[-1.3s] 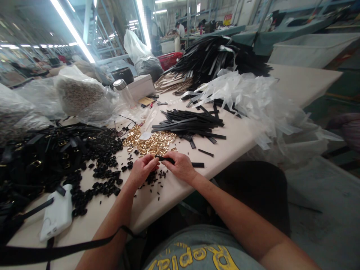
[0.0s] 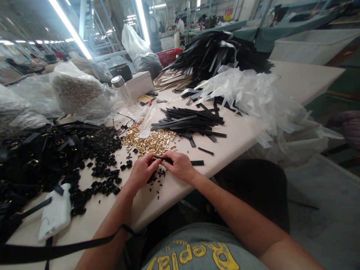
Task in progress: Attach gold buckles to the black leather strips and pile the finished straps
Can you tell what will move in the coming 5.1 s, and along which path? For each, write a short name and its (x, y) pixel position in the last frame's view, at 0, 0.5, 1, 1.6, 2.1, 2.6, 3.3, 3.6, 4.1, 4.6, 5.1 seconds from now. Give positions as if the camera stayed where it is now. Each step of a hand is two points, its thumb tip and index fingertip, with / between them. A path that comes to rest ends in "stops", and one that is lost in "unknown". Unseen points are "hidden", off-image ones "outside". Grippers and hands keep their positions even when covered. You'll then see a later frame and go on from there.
left hand: (161, 161)/(161, 160) (161, 161)/(161, 160) (161, 160)/(161, 160) (160, 159)/(162, 158) (162, 161)/(162, 159) (157, 161)/(162, 152) (154, 153)/(154, 151) (157, 156)/(155, 151) (154, 154)/(155, 153) (159, 156)/(160, 153) (157, 153)/(157, 153)

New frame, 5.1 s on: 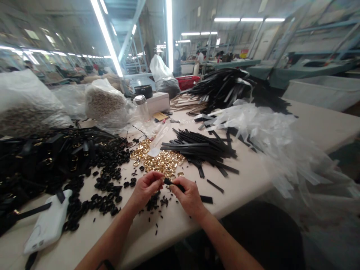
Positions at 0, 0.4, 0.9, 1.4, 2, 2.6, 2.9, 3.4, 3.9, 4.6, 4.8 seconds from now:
black leather strip: (186, 191) (189, 192) (187, 194) (189, 193) (190, 193) (189, 193) (184, 193) (177, 188) (180, 188) (179, 188) (176, 190)
left hand: (166, 180)/(166, 178) (163, 177)/(162, 176) (163, 178)/(163, 175) (167, 182)/(167, 177) (167, 180)/(166, 182) (170, 184)/(166, 185) (168, 184)/(165, 182) (164, 181)/(161, 177) (163, 180)/(161, 176) (162, 177)/(159, 174) (166, 180)/(165, 178)
right hand: (173, 186)/(172, 188) (173, 184)/(173, 186) (170, 188)/(170, 189) (173, 185)/(172, 185) (173, 184)/(172, 186) (172, 186)/(171, 187) (172, 187)/(170, 182) (182, 181)/(177, 174) (174, 187)/(173, 178) (171, 189)/(172, 186) (170, 190)/(170, 188)

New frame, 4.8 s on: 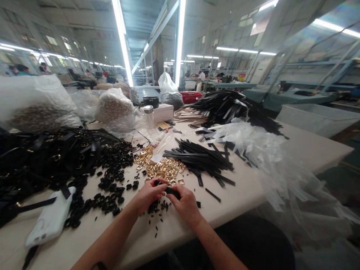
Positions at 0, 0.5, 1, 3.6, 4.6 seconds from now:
black leather strip: (177, 195) (178, 191) (162, 179) (168, 172) (176, 175)
gold buckle: hidden (150, 177) hidden (155, 168) (159, 171)
left hand: (168, 184)/(167, 183) (154, 171)/(153, 172) (161, 181)/(162, 182) (155, 167)/(156, 167) (159, 172)/(156, 170)
right hand: (170, 194)/(171, 192) (171, 192)/(174, 188) (160, 179)/(160, 178) (163, 173)/(161, 174) (161, 174)/(161, 173)

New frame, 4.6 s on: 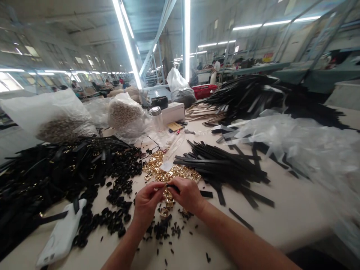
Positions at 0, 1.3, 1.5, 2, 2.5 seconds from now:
black leather strip: (187, 191) (186, 189) (186, 189) (184, 190) (179, 188)

